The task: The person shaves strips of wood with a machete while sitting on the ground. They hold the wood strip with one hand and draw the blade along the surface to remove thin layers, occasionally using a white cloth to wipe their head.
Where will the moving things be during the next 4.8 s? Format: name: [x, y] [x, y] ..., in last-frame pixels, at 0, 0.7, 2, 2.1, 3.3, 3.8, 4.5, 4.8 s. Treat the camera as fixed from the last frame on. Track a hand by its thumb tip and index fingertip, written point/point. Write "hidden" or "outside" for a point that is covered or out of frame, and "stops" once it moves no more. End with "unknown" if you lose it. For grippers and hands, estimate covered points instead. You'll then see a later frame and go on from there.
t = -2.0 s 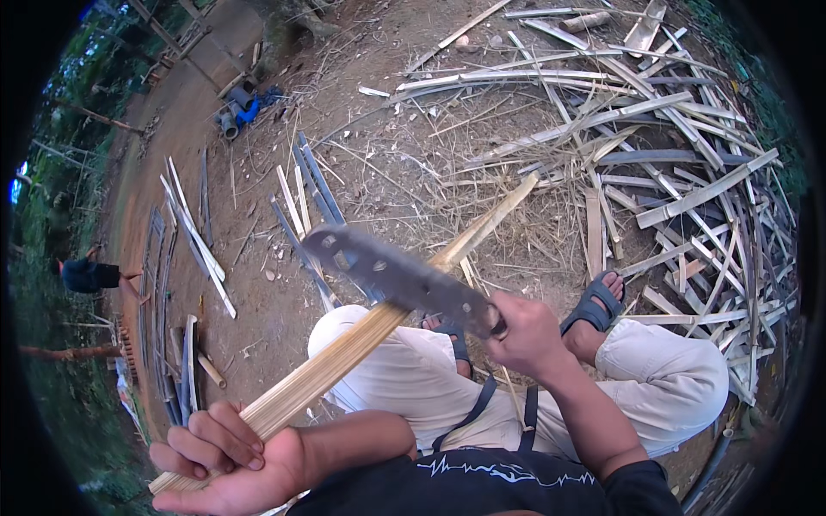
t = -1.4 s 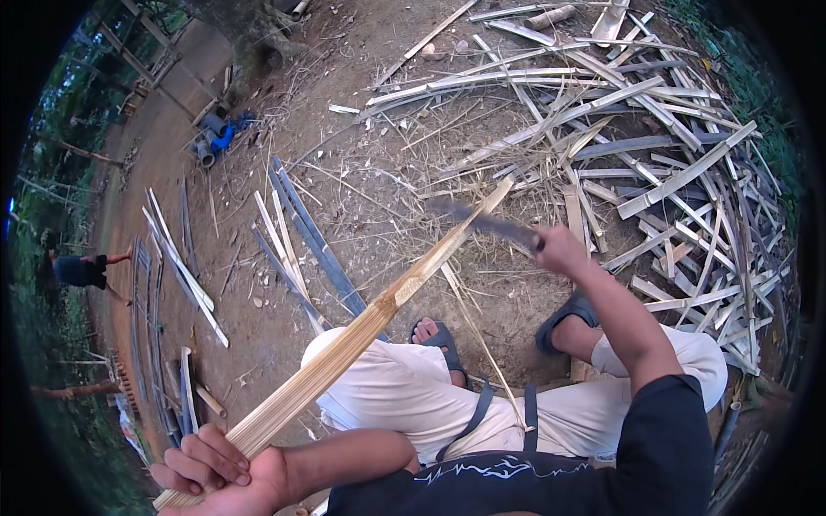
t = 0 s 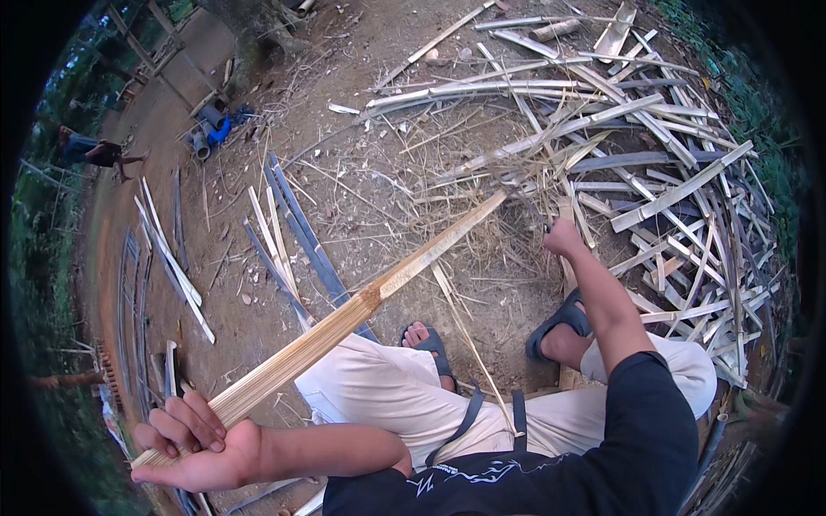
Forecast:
machete with perforated blade and wooden handle: [533, 210] [516, 238] [528, 204] [525, 198] [500, 221] [542, 208] [544, 231] [536, 254]
long bamboo strip with dark outer skin: [370, 297] [330, 329] [361, 293] [358, 293] [358, 289] [358, 281] stops
left hand: [131, 471]/[170, 447] [153, 486]/[175, 443] [134, 446]/[159, 401] [133, 441]/[159, 396] [131, 442]/[160, 402] [137, 417]/[166, 377] [142, 411]/[170, 374] [143, 421]/[171, 382]
right hand: [546, 239]/[551, 238] [522, 255]/[535, 254] [535, 236]/[546, 236] [536, 232]/[545, 232] [525, 249]/[535, 247] [549, 236]/[557, 239] [548, 256]/[556, 262] [530, 287]/[544, 283]

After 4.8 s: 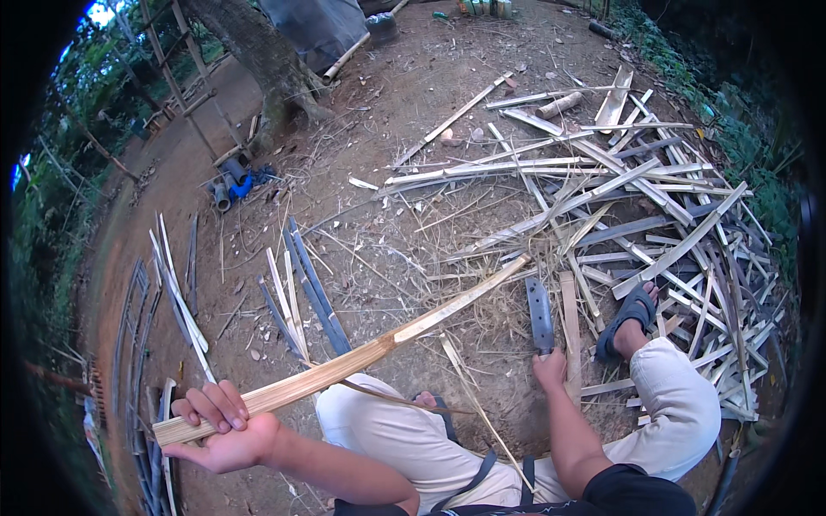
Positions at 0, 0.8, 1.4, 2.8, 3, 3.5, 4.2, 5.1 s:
machete with perforated blade and wooden handle: [541, 326] [599, 400] [599, 400] [540, 337] [537, 331] [521, 292] [500, 285] [480, 345]
long bamboo strip with dark outer skin: [381, 346] [361, 357] [552, 176] [489, 361] [474, 369] [476, 378] [458, 342] [475, 310]
right hand: [536, 357]/[549, 353] [466, 315]/[484, 316] [575, 222]/[540, 267] [530, 364]/[549, 352] [524, 356]/[542, 351] [509, 294]/[511, 308] [491, 320]/[500, 324] [521, 352]/[532, 344]

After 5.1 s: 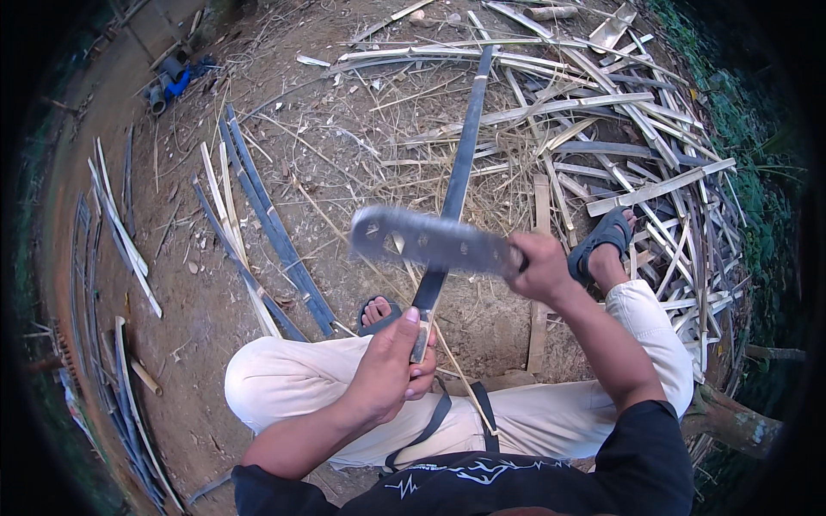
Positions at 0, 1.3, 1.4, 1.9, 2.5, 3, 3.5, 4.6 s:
machete with perforated blade and wooden handle: [454, 246] [488, 119] [447, 186] [407, 279] [431, 199] [454, 177] [468, 151] [460, 147]
long bamboo strip with dark outer skin: [454, 200] [451, 165] [442, 179] [429, 176] [432, 183] [444, 182] [451, 174] [452, 176]
left hand: [410, 307]/[434, 342] [380, 311]/[408, 352] [370, 314]/[402, 350] [361, 322]/[364, 356] [386, 314]/[374, 363] [418, 326]/[409, 367] [428, 332]/[420, 370] [443, 364]/[436, 394]
right hand: [498, 258]/[512, 250] [510, 146]/[519, 147] [497, 197]/[508, 196] [461, 263]/[477, 258] [477, 218]/[489, 221] [495, 193]/[505, 191] [504, 176]/[509, 175] [502, 158]/[506, 152]

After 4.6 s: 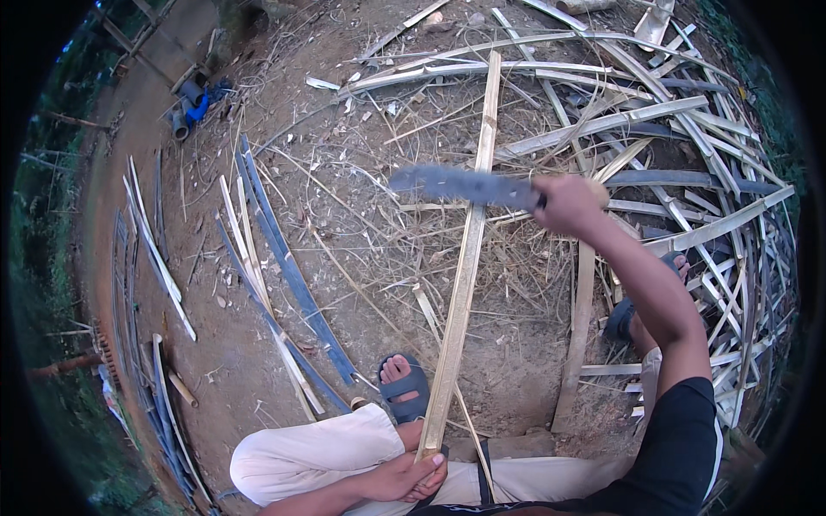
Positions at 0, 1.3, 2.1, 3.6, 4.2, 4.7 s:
machete with perforated blade and wooden handle: [488, 188] [500, 225] [509, 143] [581, 323] [581, 323] [556, 269]
long bamboo strip with dark outer skin: [472, 239] [469, 280] [460, 242] [242, 395] [399, 456] [429, 426]
left hand: [441, 456]/[429, 483] [451, 463]/[442, 484] [443, 459]/[436, 483] [250, 478]/[162, 484] [371, 470]/[378, 497] [404, 434]/[417, 470]
right hand: [536, 206]/[542, 196] [554, 247]/[557, 237] [541, 162]/[549, 159] [491, 336]/[506, 332] [546, 262]/[595, 216] [545, 294]/[564, 284]

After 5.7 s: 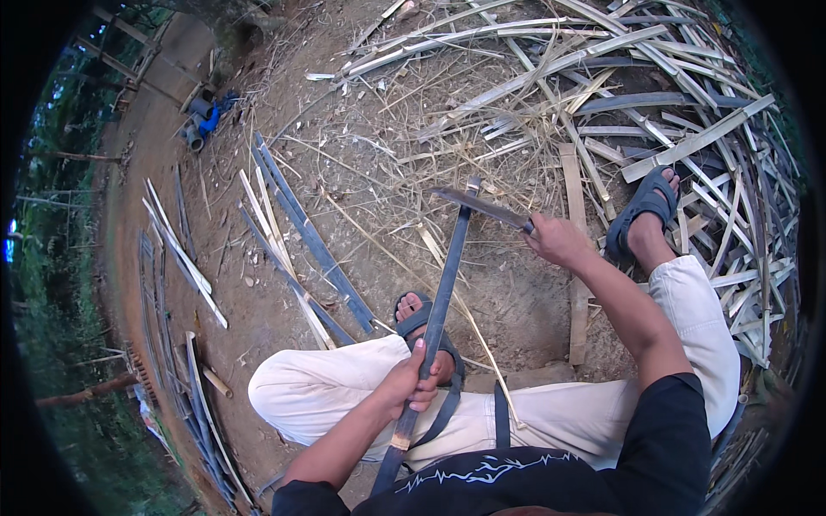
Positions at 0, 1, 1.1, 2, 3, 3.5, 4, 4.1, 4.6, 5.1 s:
machete with perforated blade and wooden handle: [501, 214] [505, 205] [500, 219] [504, 211] [502, 194] [490, 209] [471, 285] [474, 301] [501, 229] [499, 213]
long bamboo strip with dark outer skin: [432, 335] [430, 336] [429, 337] [424, 344] [434, 337] [434, 340] [448, 336] stops
left hand: [419, 339]/[432, 371] [417, 334]/[429, 367] [415, 334]/[427, 367] [414, 332]/[424, 365] [428, 335]/[437, 368] [428, 334]/[436, 369] [449, 344]/[447, 367] stops
right hand: [532, 236]/[540, 224] [538, 234]/[546, 223] [537, 237]/[543, 228] [529, 239]/[537, 230] [544, 213]/[548, 202] [536, 211]/[539, 202] [530, 286]/[529, 271] [536, 289]/[534, 276] [547, 234]/[550, 222] [546, 227]/[547, 214]

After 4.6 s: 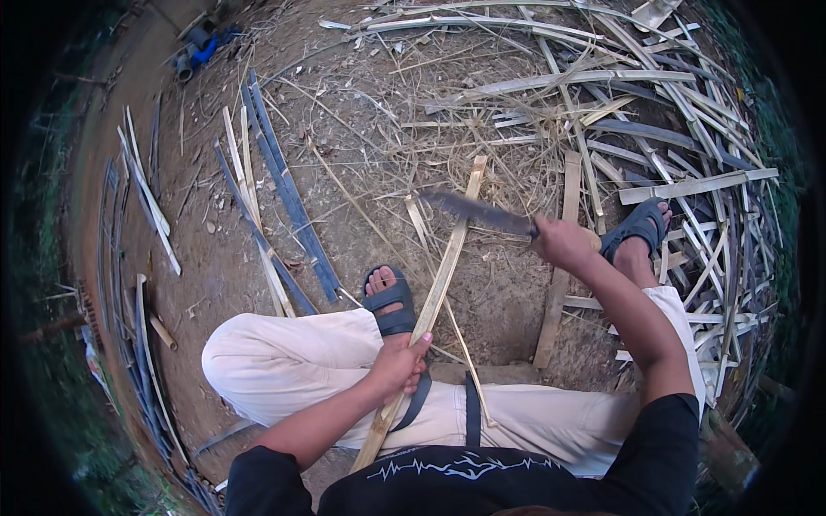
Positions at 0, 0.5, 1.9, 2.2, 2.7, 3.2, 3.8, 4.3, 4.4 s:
machete with perforated blade and wooden handle: [501, 219] [498, 202] [405, 152] [391, 164] [362, 157] [404, 129] [506, 197] [546, 147] [541, 144]
long bamboo strip with dark outer skin: [429, 316] [425, 319] [321, 168] [306, 191] [283, 196] [338, 165] [210, 101] [173, 209] [181, 225]
left hand: [428, 331]/[424, 352] [426, 331]/[423, 352] [363, 125]/[354, 148] [344, 128]/[333, 152] [317, 124]/[305, 153] [394, 122]/[387, 135] unknown
right hand: [538, 234]/[543, 223] [535, 226]/[539, 214] [462, 258]/[481, 191] [472, 264]/[504, 219] [447, 270]/[477, 207] [456, 228]/[505, 131] [462, 281]/[486, 219] [476, 239]/[544, 177] [473, 238]/[542, 173]

